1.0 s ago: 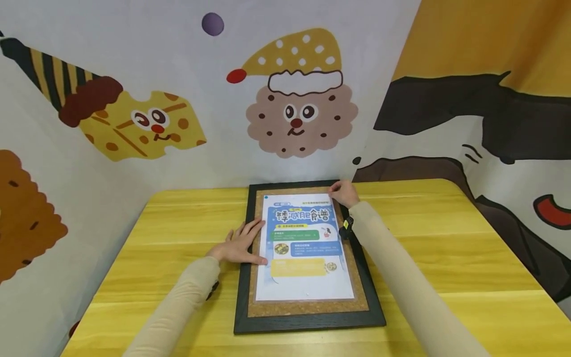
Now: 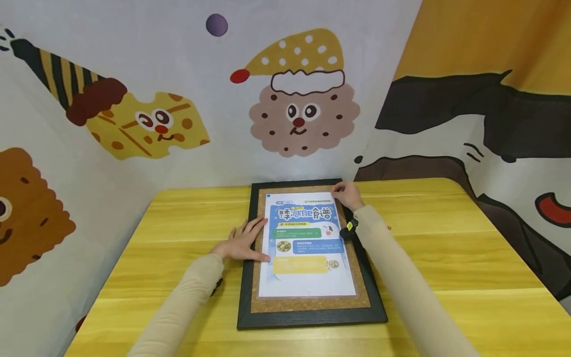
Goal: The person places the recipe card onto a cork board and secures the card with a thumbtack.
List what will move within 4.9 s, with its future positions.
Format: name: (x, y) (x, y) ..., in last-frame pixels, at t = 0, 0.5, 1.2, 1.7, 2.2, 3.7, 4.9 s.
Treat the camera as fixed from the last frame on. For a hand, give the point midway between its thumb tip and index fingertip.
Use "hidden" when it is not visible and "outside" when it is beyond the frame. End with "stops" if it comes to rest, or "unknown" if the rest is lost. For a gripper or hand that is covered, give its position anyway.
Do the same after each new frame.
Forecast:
right hand: (334, 192) (336, 195) (339, 204) (346, 213) (355, 222) (395, 225) (391, 227)

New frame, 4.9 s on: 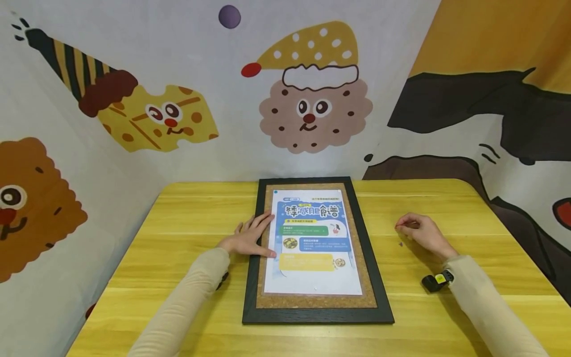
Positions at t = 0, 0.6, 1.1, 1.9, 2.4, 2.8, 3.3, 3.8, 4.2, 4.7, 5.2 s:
pink thumbtack: (397, 228) (391, 227) (377, 230) (356, 234) (342, 237) (336, 235) (324, 239) (311, 245) (302, 250) (290, 263) (282, 272)
right hand: (400, 227) (393, 229) (380, 230) (355, 235) (340, 238) (336, 238) (323, 244) (308, 250) (299, 252) (290, 269) (281, 276)

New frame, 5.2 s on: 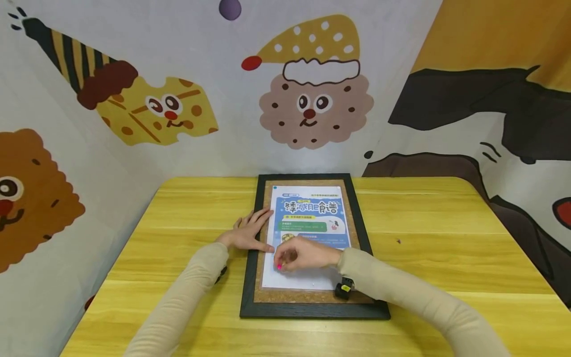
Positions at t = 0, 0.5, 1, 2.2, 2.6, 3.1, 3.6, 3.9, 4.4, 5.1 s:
pink thumbtack: (279, 267) (268, 278) (265, 283) stops
right hand: (279, 271) (268, 282) (264, 286) (264, 285) (264, 285) (265, 285) (266, 287) (266, 286) (263, 285) (271, 280)

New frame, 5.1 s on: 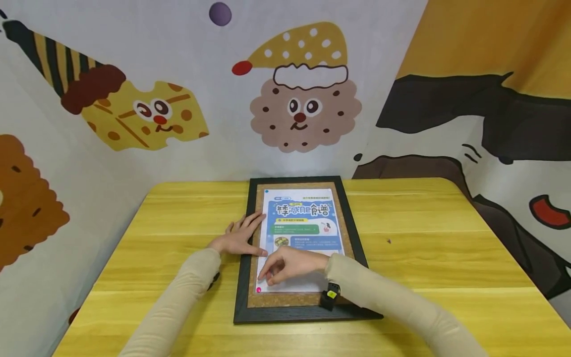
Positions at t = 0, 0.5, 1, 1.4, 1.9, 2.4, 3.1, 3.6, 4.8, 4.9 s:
right hand: (264, 284) (279, 276) (297, 265) (315, 256) (331, 250) (349, 244) (374, 232) (385, 233) (390, 242) (391, 242)

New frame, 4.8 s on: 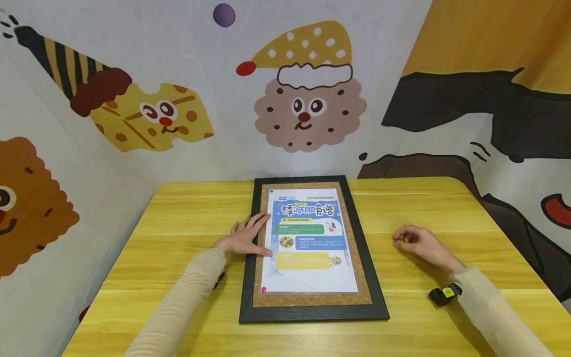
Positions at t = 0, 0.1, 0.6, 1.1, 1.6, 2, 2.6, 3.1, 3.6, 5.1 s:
purple thumbtack: (395, 240) (395, 240) (388, 240) (377, 241) (365, 246) (356, 257) (353, 272) (355, 285) stops
right hand: (397, 243) (397, 242) (390, 240) (377, 244) (365, 251) (356, 262) (354, 277) (355, 291) stops

